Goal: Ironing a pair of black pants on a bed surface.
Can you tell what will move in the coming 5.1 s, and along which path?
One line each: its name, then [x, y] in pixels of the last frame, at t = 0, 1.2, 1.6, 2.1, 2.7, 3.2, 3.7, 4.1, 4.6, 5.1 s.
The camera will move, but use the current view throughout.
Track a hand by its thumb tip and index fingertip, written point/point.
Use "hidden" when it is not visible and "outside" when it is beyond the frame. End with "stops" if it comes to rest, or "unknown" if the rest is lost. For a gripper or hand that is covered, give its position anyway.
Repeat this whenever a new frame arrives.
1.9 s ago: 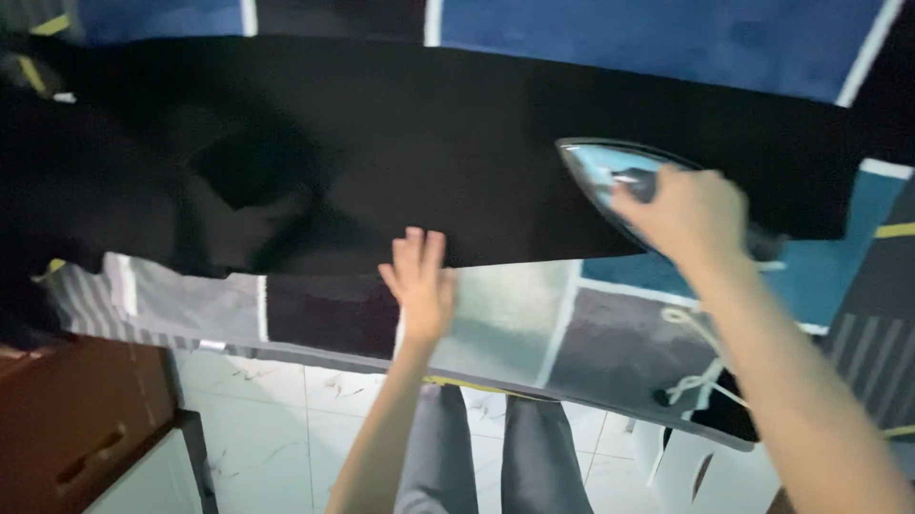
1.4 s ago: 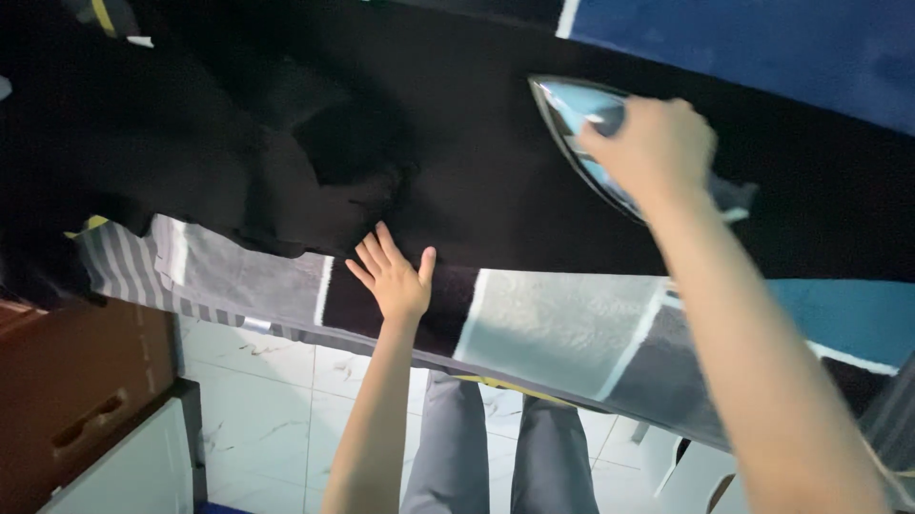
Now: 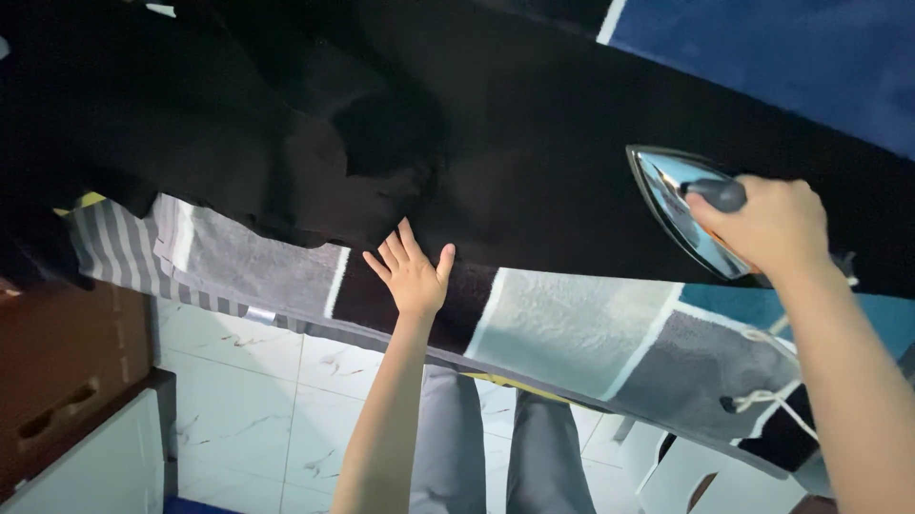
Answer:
blue and gray clothes iron: [722, 217] [753, 320] outside outside outside outside stops
black pants: [493, 150] [493, 150] [493, 150] [493, 150] [493, 150] [493, 150] [493, 150] [493, 150] [569, 141] [543, 156]
left hand: [452, 246]/[400, 220] [534, 292]/[502, 250] [712, 333]/[717, 278] [788, 368]/[806, 320] [759, 357]/[766, 310] [610, 322]/[594, 287] [307, 210]/[279, 206] [227, 157]/[210, 160] [171, 94]/[167, 83] [541, 287]/[528, 273]
right hand: [688, 202]/[729, 212] [738, 313]/[776, 328] outside outside outside [808, 375]/[877, 363] [538, 259]/[553, 237] [533, 245]/[544, 229] [545, 239]/[556, 222] [724, 234]/[724, 203]

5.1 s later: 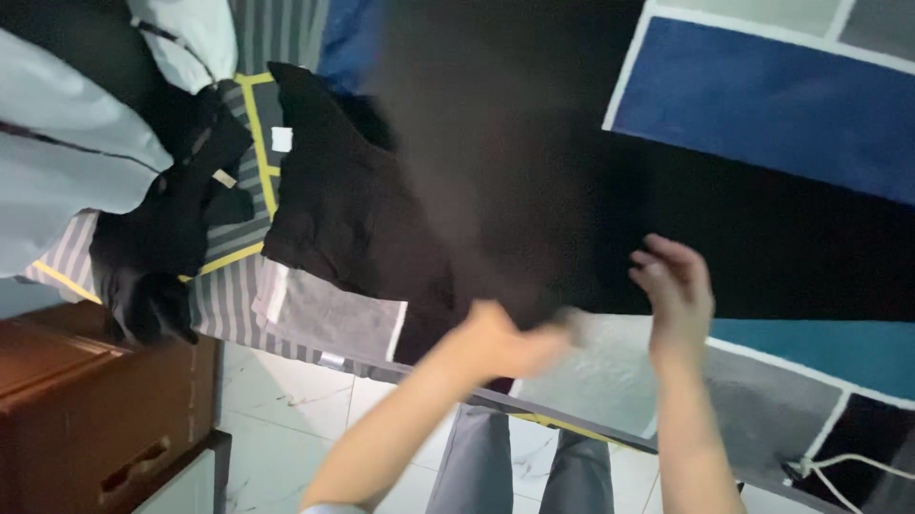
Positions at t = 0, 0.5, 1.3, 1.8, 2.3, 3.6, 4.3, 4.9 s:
black pants: [529, 207] [552, 222] [560, 235] [567, 249] [602, 257] [585, 249] stops
left hand: [516, 317]/[506, 306] [584, 299]/[597, 278] [476, 175]/[475, 166] [478, 140]/[464, 127] [567, 178]/[558, 147] [531, 165]/[541, 122] [756, 359]/[780, 316] [598, 325]/[534, 284]
right hand: [659, 271]/[662, 245] [786, 330]/[777, 314] [697, 253]/[706, 245] outside/[912, 367] outside outside outside [864, 347]/outside

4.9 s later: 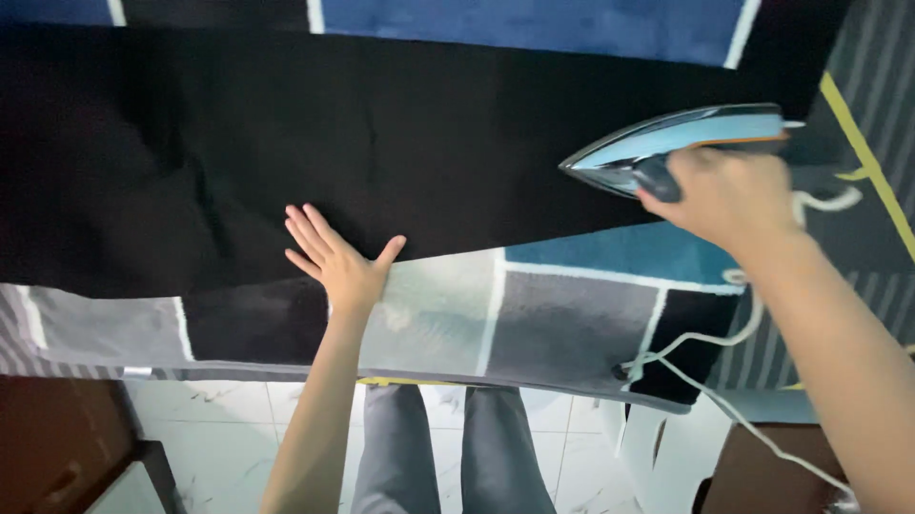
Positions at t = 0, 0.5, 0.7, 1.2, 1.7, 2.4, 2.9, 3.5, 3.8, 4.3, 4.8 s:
blue and gray clothes iron: [693, 157] [633, 155] [621, 163] [599, 177] [614, 239] [558, 215] [708, 239] [751, 255] [789, 238] [600, 158] [641, 119]
left hand: [405, 241]/[305, 207] [410, 241]/[312, 206] [409, 239]/[312, 206] [408, 238]/[312, 203] [407, 238]/[310, 204] [402, 236]/[306, 202] [398, 239]/[304, 205] [401, 239]/[310, 206] [396, 239]/[310, 201] [389, 156]/[350, 97] [361, 113]/[321, 66]
right hand: [646, 194]/[695, 180] [579, 200]/[614, 176] [571, 206]/[602, 183] [553, 219]/[582, 200] [576, 273]/[605, 250] [514, 229]/[545, 216] [691, 226]/[735, 248] [760, 240]/[787, 272] [794, 229]/[828, 266] [551, 172]/[585, 151] [581, 139]/[624, 123]

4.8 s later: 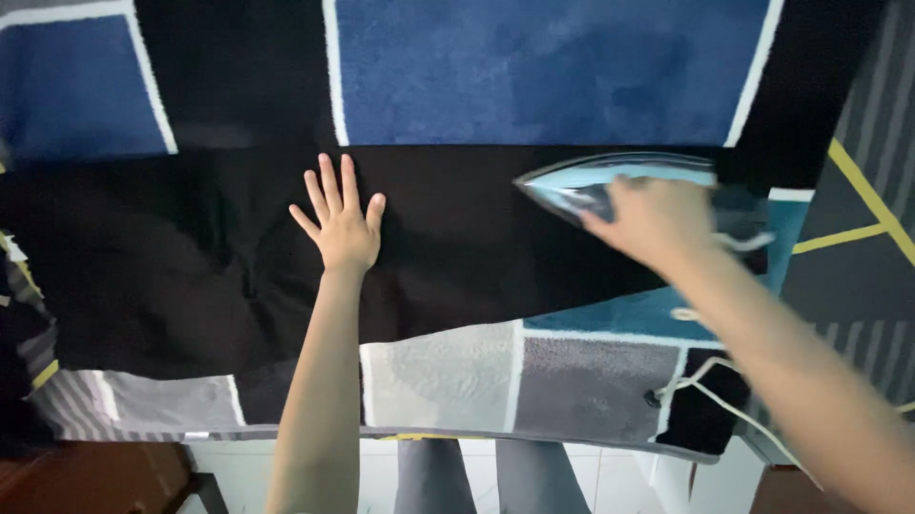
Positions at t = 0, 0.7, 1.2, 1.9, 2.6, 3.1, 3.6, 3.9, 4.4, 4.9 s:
blue and gray clothes iron: [640, 197] [615, 183] [595, 193] [504, 257] [460, 271] [501, 291] [378, 322] [462, 297] [400, 263] [482, 281]
black pants: [357, 247] [357, 247] [357, 247] [357, 247] [357, 247] [346, 229] [347, 225] [344, 225] [351, 226] [367, 233]
left hand: [382, 197]/[345, 160] [374, 193]/[346, 158] [375, 197]/[344, 161] [329, 197]/[296, 158] [178, 318]/[151, 340] [175, 311]/[165, 300] [172, 308]/[166, 296] [173, 309]/[165, 299] [124, 288]/[35, 321] [83, 181]/[29, 171]
right hand: [584, 216]/[625, 199] [563, 201]/[604, 182] [544, 223]/[577, 202] [470, 292]/[488, 271] [425, 300]/[448, 285] [468, 312]/[494, 295] [353, 360]/[362, 336] [431, 314]/[464, 306] [363, 277]/[388, 260] [450, 283]/[486, 284]

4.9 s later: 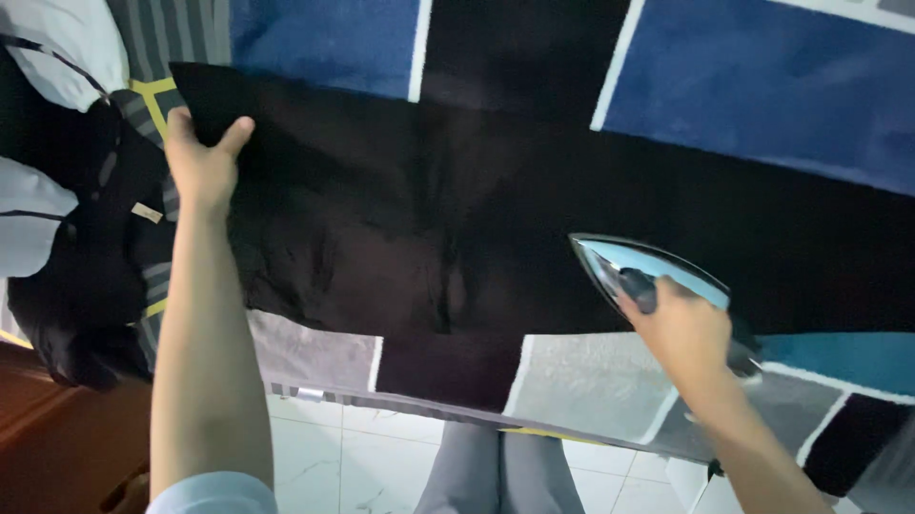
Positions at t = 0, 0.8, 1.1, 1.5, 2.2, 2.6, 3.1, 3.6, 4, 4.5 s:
blue and gray clothes iron: [658, 297] [641, 285] [684, 282] [572, 204] [569, 189] [594, 188] [500, 153] [527, 184] [452, 148] [512, 194]
left hand: [245, 117]/[190, 95] [240, 121]/[155, 103] [360, 188]/[337, 135] [373, 159]/[350, 109] [381, 154]/[351, 108] [382, 152]/[350, 104] [386, 147]/[355, 99] [255, 154]/[162, 103] [209, 62]/[192, 63] [193, 122]/[181, 109]
right hand: [619, 293]/[658, 300] [601, 294]/[639, 295] [651, 282]/[694, 285] [528, 210]/[562, 202] [521, 189]/[560, 185] [549, 177]/[593, 176] [455, 148]/[496, 139] [485, 174]/[528, 166] [411, 147]/[455, 131] [474, 194]/[518, 184]

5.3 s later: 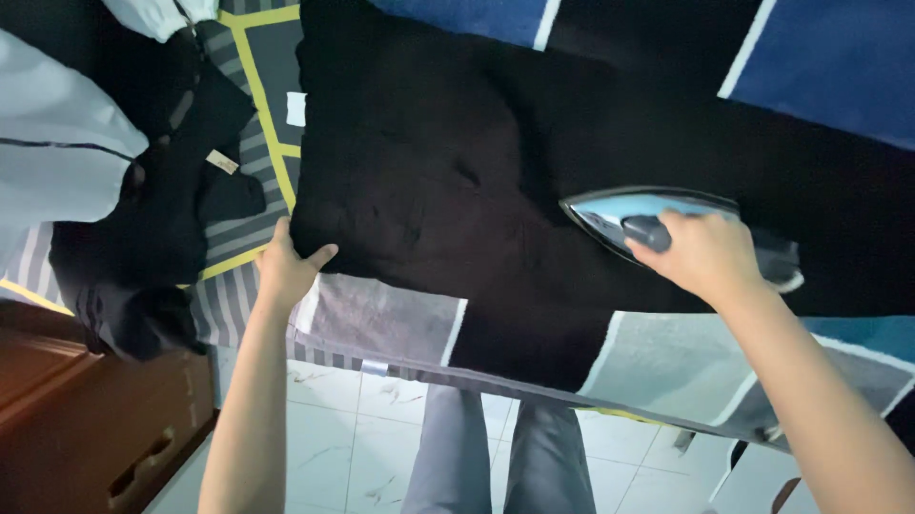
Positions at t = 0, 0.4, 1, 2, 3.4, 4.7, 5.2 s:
blue and gray clothes iron: [675, 231] [624, 240] [702, 280] [624, 307] [517, 287] [469, 254] [552, 307]
black pants: [636, 200] [629, 198] [620, 190] [622, 191] [632, 188] [635, 185] [641, 202]
left hand: [335, 252]/[299, 223] [382, 262]/[339, 269] [440, 270]/[426, 285] [379, 272]/[376, 275] [326, 247]/[315, 227] [330, 249]/[321, 238] [324, 250]/[295, 242]
right hand: [630, 240]/[662, 223] [574, 255]/[607, 243] [664, 276]/[704, 271] [585, 319]/[616, 307] [487, 286]/[525, 292] [429, 258]/[461, 249] [515, 321]/[543, 308]

